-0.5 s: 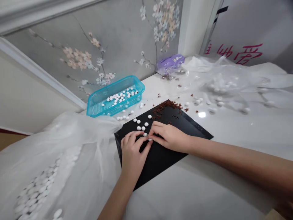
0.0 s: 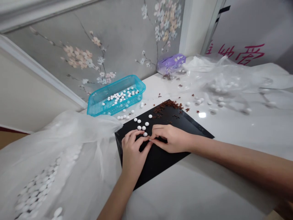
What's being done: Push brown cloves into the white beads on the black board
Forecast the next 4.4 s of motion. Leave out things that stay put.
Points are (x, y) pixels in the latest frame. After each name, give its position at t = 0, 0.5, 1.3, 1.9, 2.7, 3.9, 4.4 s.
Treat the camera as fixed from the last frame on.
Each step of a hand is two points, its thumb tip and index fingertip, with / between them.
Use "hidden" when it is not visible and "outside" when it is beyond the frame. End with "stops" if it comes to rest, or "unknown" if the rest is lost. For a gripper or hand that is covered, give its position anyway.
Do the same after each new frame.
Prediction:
white bead: (139, 121) (139, 121) (139, 121) (139, 121) (139, 121) (152, 143) (151, 144)
left hand: (148, 141)/(149, 140) (148, 141)/(148, 140) (149, 141)/(150, 136) (146, 140)/(146, 135) (147, 138)/(146, 129) (149, 146)/(149, 143) (150, 147)/(148, 146)
right hand: (154, 141)/(153, 144) (152, 146)/(152, 146) (158, 121)/(154, 120) (158, 121)/(153, 120) (159, 127)/(152, 121) (156, 140)/(153, 138) (155, 142)/(152, 144)

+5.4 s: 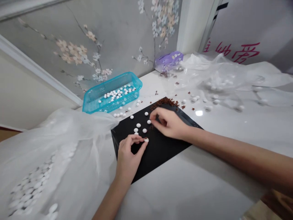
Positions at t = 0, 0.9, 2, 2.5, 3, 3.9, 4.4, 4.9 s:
white bead: (149, 122) (149, 122) (154, 141) (153, 141) (154, 141) (154, 142) (155, 136) (155, 136)
left hand: (144, 143)/(140, 141) (147, 125)/(147, 122) (155, 143)/(153, 145) (155, 143)/(153, 145) (155, 143)/(152, 147) (154, 143)/(152, 146) (147, 132)/(147, 125) (150, 114)/(150, 109)
right hand: (155, 123)/(152, 121) (158, 111)/(157, 112) (155, 139)/(156, 141) (155, 140)/(156, 141) (154, 140)/(155, 141) (153, 142)/(157, 139) (158, 114)/(159, 113) (157, 115)/(154, 112)

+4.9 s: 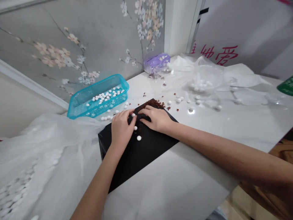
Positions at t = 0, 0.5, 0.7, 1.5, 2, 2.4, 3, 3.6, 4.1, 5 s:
white bead: (133, 114) (132, 147) (132, 148) (131, 147) (132, 147) (131, 147) (132, 138) stops
white bead: (119, 121) (119, 121) (119, 121) (119, 121) (119, 121) (119, 121) (119, 121) (118, 120) (133, 148) (132, 147)
left hand: (136, 117)/(136, 113) (132, 151)/(133, 146) (131, 150)/(131, 145) (131, 148)/(130, 147) (131, 148)/(130, 149) (130, 147)/(130, 147) (119, 134)/(121, 129) (118, 123)/(118, 121) (132, 151)/(131, 148) (133, 149)/(132, 149)
right hand: (142, 118)/(140, 116) (137, 127)/(136, 126) (133, 137)/(131, 139) (133, 145)/(133, 146) (136, 151)/(133, 152) (137, 141)/(131, 144) (146, 117)/(144, 118) (139, 119)/(141, 119) (132, 141)/(132, 142) (136, 147)/(133, 147)

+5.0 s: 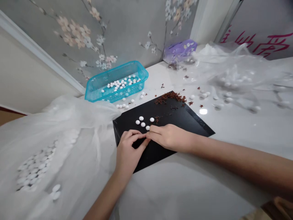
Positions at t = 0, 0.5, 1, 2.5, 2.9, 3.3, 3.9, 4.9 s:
white bead: (147, 136) (148, 136) (147, 137) (154, 127) stops
white bead: hidden hidden hidden (128, 103) (147, 121) (146, 124) (149, 127) (147, 127)
left hand: (148, 138)/(147, 138) (148, 138)/(147, 138) (147, 139)/(147, 138) (130, 103)/(129, 104) (148, 121)/(147, 121) (147, 126)/(145, 125) (149, 128)/(148, 125) (145, 127)/(142, 127)
right hand: (153, 137)/(148, 136) (151, 143)/(150, 143) (146, 146)/(148, 141) (155, 124)/(154, 125) (153, 124)/(148, 119) (149, 127)/(146, 125) (154, 123)/(153, 125) (153, 131)/(148, 129)

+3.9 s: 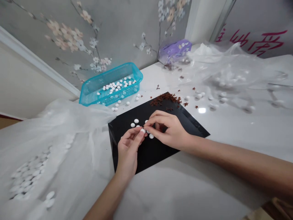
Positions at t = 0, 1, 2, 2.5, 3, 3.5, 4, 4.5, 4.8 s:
white bead: (143, 131) (140, 131) (136, 131) stops
white bead: hidden hidden (127, 103) (128, 103) (144, 141) stops
left hand: (143, 132)/(142, 129) (139, 132)/(136, 132) (135, 132)/(134, 125) (128, 104)/(129, 102) (143, 143)/(143, 141) (144, 144)/(143, 145) (144, 143)/(142, 146) stops
right hand: (148, 128)/(147, 130) (146, 136)/(141, 134) (163, 104)/(160, 106) (159, 103)/(157, 103) (150, 123)/(148, 123) (146, 140)/(145, 141) (152, 147)/(147, 148) (153, 145)/(147, 147) (154, 144)/(149, 148)

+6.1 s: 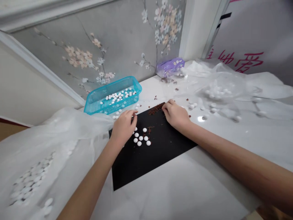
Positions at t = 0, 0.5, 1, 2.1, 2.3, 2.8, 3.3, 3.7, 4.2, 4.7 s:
white bead: (136, 108) (138, 105) (141, 144) (143, 150) (143, 150) (143, 152) (139, 149) (136, 147) (136, 147) hidden
white bead: (138, 105) (138, 105) (138, 105) (138, 105) (138, 105) (138, 105) (138, 105) (138, 105) (143, 103) (151, 146)
left hand: (134, 116)/(137, 113) (137, 107)/(138, 106) (140, 147)/(142, 142) (143, 152)/(138, 149) (143, 151)/(138, 151) (142, 152)/(137, 155) (137, 151)/(134, 150) (137, 110)/(141, 108) (143, 105)/(145, 103) (150, 149)/(152, 146)
right hand: (166, 109)/(163, 111) (162, 111)/(159, 112) (153, 125)/(146, 121) (148, 149)/(143, 151) (149, 149)/(144, 151) (148, 159)/(144, 156) (151, 124)/(148, 123) (161, 112)/(157, 113) (160, 110)/(157, 112) (157, 114)/(150, 112)

